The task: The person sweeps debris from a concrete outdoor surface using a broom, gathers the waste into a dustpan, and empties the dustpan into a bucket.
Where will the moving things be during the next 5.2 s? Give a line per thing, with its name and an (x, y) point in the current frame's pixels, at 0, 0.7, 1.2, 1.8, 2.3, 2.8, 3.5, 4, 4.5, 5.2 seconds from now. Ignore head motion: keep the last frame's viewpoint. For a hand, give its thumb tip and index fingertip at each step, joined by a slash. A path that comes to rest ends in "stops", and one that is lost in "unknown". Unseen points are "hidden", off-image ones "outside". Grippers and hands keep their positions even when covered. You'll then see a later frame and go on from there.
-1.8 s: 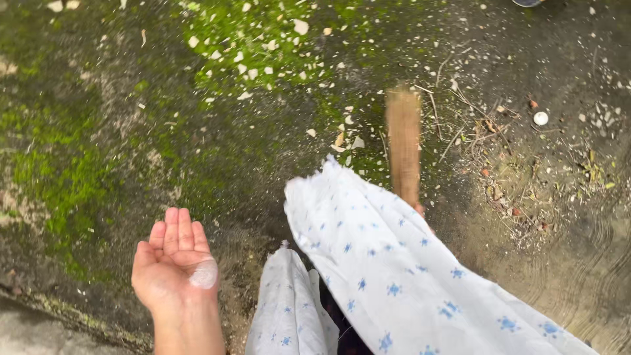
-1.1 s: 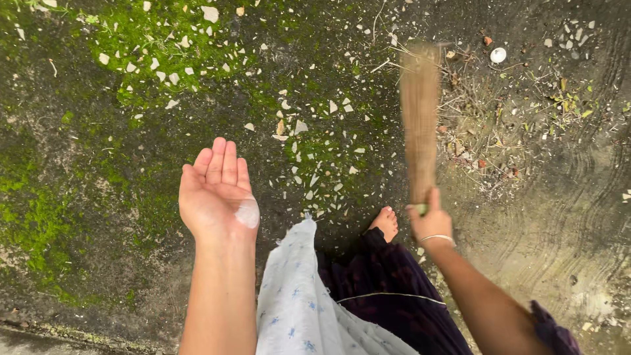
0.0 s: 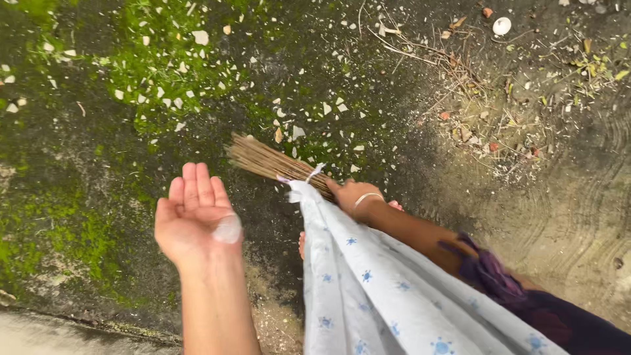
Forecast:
stick broom: (286, 170) (402, 123) (466, 103) (356, 79) (341, 129) (459, 100) outside outside outside outside
left hand: (163, 207)/(180, 175) (359, 133)/(364, 112) (505, 252)/(506, 266) (349, 201)/(335, 216) (336, 178)/(326, 201) (348, 200)/(336, 221) (533, 259)/(518, 275) outside outside outside
right hand: (346, 200)/(332, 180) (442, 194)/(449, 172) (467, 183)/(486, 159) (373, 137)/(387, 122) (366, 189)/(383, 166) (439, 177)/(465, 169) (601, 282)/(585, 277) outside outside outside

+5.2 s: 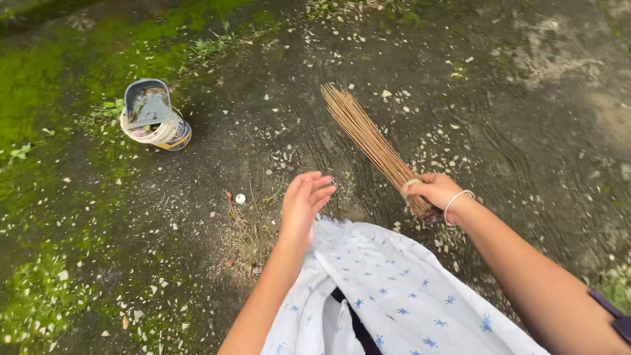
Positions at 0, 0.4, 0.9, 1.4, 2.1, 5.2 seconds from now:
stick broom: (379, 151) (355, 113) (340, 81) (308, 75) (258, 104) (263, 115)
left hand: (308, 178)/(320, 173) (366, 125)/(376, 123) (400, 135)/(406, 130) (432, 94)/(433, 95) (349, 119)/(351, 116) (264, 161)/(258, 164)
right hand: (406, 185)/(404, 186) (400, 130)/(399, 130) (394, 69)/(388, 73) (353, 59)/(351, 62) (292, 76)/(285, 75) unknown

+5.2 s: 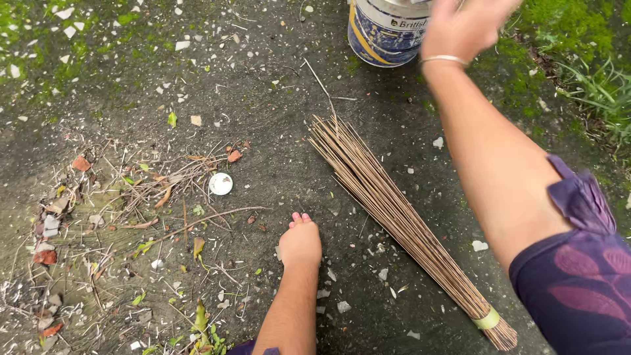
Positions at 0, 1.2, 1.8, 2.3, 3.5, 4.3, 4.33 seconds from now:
white and blue paint bucket: (387, 30) (390, 43) (325, 146) outside outside outside outside
blue-gray plastic dustpan: hidden hidden (409, 133) outside outside outside outside
left hand: (303, 232)/(301, 215) (305, 231)/(302, 217) (238, 214)/(251, 204) outside outside outside outside

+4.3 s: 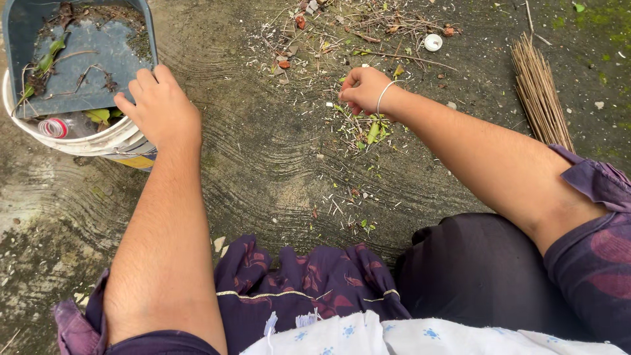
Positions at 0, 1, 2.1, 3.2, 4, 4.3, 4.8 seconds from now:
blue-gray plastic dustpan: (81, 57) hidden (367, 139) (406, 131) (331, 79) (303, 86) (291, 65)
right hand: (340, 96)/(346, 95) (359, 15)/(346, 25) (382, 99)/(380, 98) (482, 96)/(459, 98) (367, 68)/(387, 74) (273, 61)/(284, 70) (402, 47)/(407, 37)

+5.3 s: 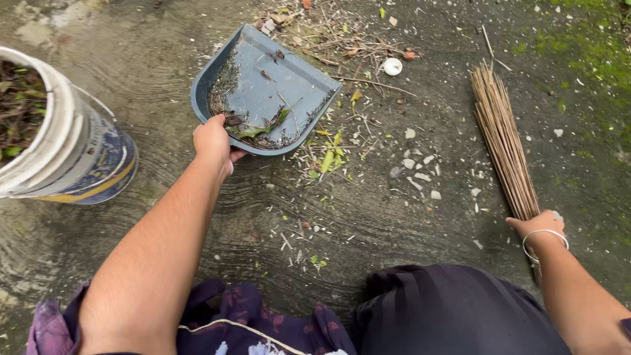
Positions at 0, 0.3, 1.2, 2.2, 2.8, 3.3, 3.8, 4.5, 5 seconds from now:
stick broom: (509, 163) (507, 168) (529, 126) (439, 115) (396, 144) (404, 170) (463, 159) (500, 113) (434, 80)
blue-gray plastic dustpan: (264, 94) (308, 96) (258, 76) (264, 100) (258, 89) (250, 84) (257, 83) (269, 94) (264, 94)
pile of twigs and leaves: (330, 49) (330, 49) (330, 49) (340, 54) (315, 47) (336, 41) (336, 41) (336, 41) (343, 59)
left hand: (221, 115)/(228, 119) (269, 115)/(275, 119) (224, 102)/(229, 106) (228, 118)/(231, 119) (225, 115)/(229, 116) (217, 111)/(222, 113) (226, 110)/(232, 112) (240, 126)/(244, 129) (239, 126)/(244, 128)
right hand: (505, 220)/(544, 217) (505, 238)/(536, 228) (503, 168)/(534, 166) (462, 206)/(482, 173) (435, 230)/(450, 200) (427, 255)/(444, 232) (456, 215)/(481, 196) (485, 117)/(507, 108) (463, 139)/(469, 105)

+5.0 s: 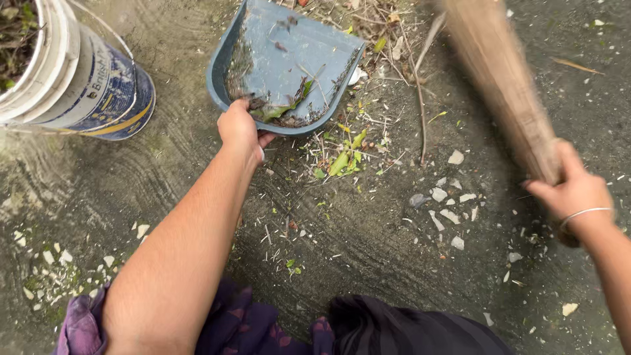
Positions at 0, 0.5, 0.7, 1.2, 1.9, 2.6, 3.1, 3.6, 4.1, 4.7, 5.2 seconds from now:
stick broom: (513, 99) (555, 53) (483, 47) (572, 83) (624, 159) (595, 232) (528, 194) (580, 179) outside (490, 91) (448, 63)
blue-gray plastic dustpan: (284, 67) (240, 85) (237, 86) (247, 85) (264, 88) (306, 98) (311, 94) (297, 99) (287, 92) (264, 99) (219, 144)
pile of twigs and leaves: (375, 49) (374, 59) (372, 47) (361, 149) (361, 149) (361, 149) (361, 149) (361, 149) (361, 149) (346, 114) (325, 117)
left hand: (245, 100)/(255, 101) (203, 122)/(216, 122) (201, 127)/(213, 125) (212, 122)/(224, 122) (224, 115)/(231, 115) (264, 111)/(271, 110) (266, 112)/(274, 110) (255, 123)/(265, 122) (245, 120)/(255, 120) (222, 127)/(228, 129) (180, 169)/(183, 168)
right hand: (527, 183)/(558, 141) (519, 74)/(552, 43) (496, 96)/(512, 57) (558, 139)/(583, 113) (571, 228)/(612, 216) (516, 306)/(554, 294) (494, 277)/(539, 257) (537, 242)/(571, 227) (616, 229)/outside (509, 158)/(533, 118) (462, 103)/(473, 70)

